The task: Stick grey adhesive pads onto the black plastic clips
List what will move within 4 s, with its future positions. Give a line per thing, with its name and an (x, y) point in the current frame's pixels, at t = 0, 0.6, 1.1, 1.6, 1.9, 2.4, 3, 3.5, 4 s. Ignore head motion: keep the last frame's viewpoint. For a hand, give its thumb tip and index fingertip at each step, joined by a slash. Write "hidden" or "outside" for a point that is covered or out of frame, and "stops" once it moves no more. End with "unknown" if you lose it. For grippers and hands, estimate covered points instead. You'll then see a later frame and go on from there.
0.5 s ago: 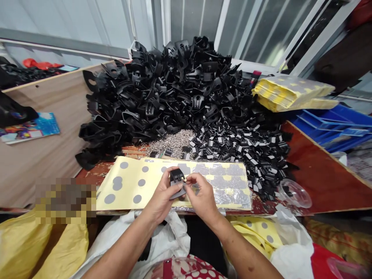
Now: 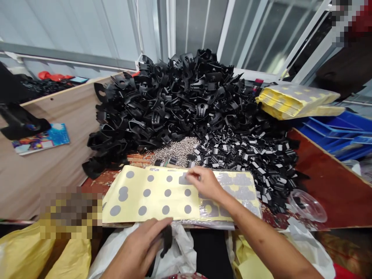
black plastic clip: hidden (176, 136) (188, 168) (176, 159) stops
black plastic clip: hidden hidden hidden (173, 149) (174, 176) (189, 206) (167, 196) (168, 198) (168, 199)
grey adhesive pad: (184, 180) (184, 180) (184, 180) (184, 180) (184, 180) (189, 182) (181, 203) (170, 206) (170, 208)
left hand: (156, 241)/(171, 222) (162, 230)/(169, 221) (177, 186)/(174, 178) (172, 150)/(176, 139) (180, 177)/(179, 161) (191, 203)/(200, 192) (166, 190)/(167, 178) (161, 189)/(168, 182) (167, 200)/(169, 183)
right hand: (187, 177)/(187, 180) (178, 133)/(177, 136) (198, 178)/(192, 178) (197, 186)/(192, 182) (203, 181)/(196, 179) (197, 182)/(192, 180) (193, 195)/(194, 188) (182, 197)/(182, 191) (183, 198)/(181, 195)

